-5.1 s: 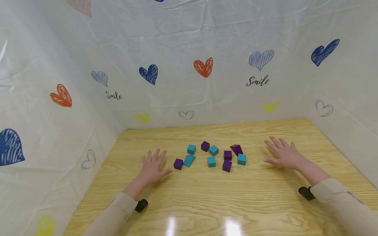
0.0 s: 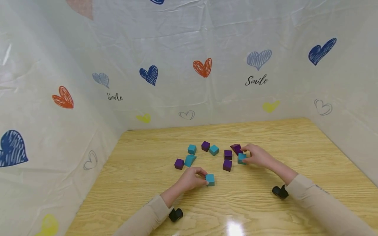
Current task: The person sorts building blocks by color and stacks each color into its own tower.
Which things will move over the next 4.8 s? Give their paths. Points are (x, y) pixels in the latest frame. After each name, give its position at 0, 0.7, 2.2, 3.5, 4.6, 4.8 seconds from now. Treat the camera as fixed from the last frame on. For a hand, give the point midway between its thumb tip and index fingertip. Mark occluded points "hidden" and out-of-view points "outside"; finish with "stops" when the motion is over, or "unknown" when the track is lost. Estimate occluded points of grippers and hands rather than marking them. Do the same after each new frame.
teal cube: (242, 159) (242, 158) (221, 177) stops
right hand: (241, 156) (243, 158) (221, 179) (218, 181) stops

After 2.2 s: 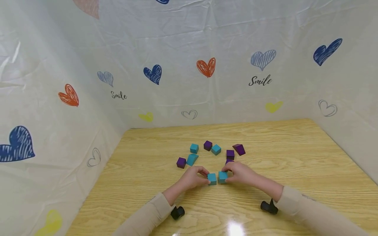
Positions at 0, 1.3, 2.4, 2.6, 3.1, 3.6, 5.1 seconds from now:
left hand: (209, 181) (209, 180) (209, 180) (209, 180) (196, 159) (190, 152) (193, 149)

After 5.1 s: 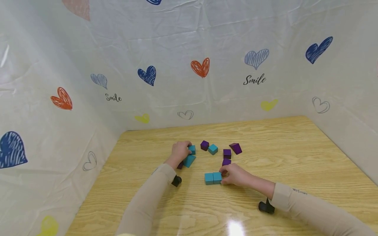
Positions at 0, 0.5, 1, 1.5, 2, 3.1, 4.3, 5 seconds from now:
teal cube: (192, 149) (196, 148) (208, 160) (213, 169) (216, 173) stops
left hand: (190, 150) (195, 148) (208, 160) (211, 170) (215, 175) (216, 175) (207, 152) (213, 150)

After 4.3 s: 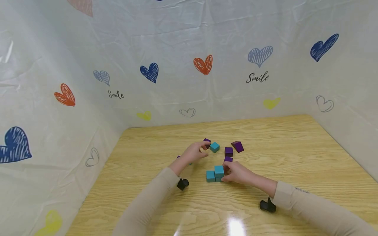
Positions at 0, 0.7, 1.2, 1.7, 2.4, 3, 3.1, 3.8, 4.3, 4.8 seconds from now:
teal cube: (215, 147) (215, 147) (212, 149) (210, 152) (209, 153) (208, 164) (208, 166) (210, 171) stops
left hand: (208, 150) (215, 148) (212, 149) (210, 152) (208, 154) (207, 166) (208, 167) (210, 173) (208, 174) (206, 179)

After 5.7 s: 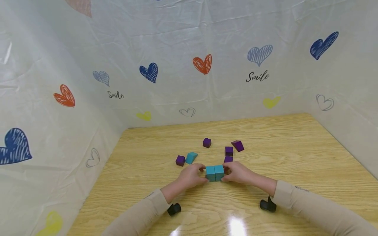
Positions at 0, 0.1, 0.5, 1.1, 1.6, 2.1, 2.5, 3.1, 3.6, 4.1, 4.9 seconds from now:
teal triangular block: (191, 157) (191, 157) (191, 157) (194, 155) (202, 154) (213, 162) (216, 167) stops
left hand: (205, 176) (202, 171) (190, 156) (189, 160) (198, 155) (210, 163) (214, 168) (215, 169) (215, 169) (204, 153) (207, 149)
right hand: (220, 178) (220, 178) (220, 178) (221, 179) (221, 179) (219, 178) (219, 178) (220, 179) (220, 179) (227, 165) (232, 158)

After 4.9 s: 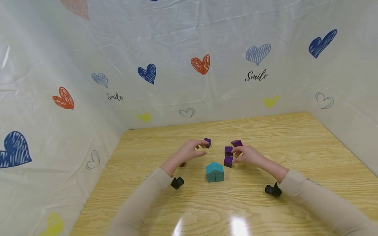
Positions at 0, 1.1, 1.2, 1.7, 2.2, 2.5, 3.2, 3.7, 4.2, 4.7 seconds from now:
purple cube: (228, 161) (225, 159) (224, 159) (216, 156) (213, 152) stops
purple cube: (229, 151) (229, 151) (229, 151) hidden hidden hidden (227, 150) (224, 151) (220, 151) (219, 151)
left hand: (206, 149) (222, 158) (220, 157) (213, 156) (210, 153) stops
right hand: (231, 158) (225, 159) (224, 158) (216, 155) (212, 151) (212, 151) (227, 148) (224, 150) (220, 152) (219, 152)

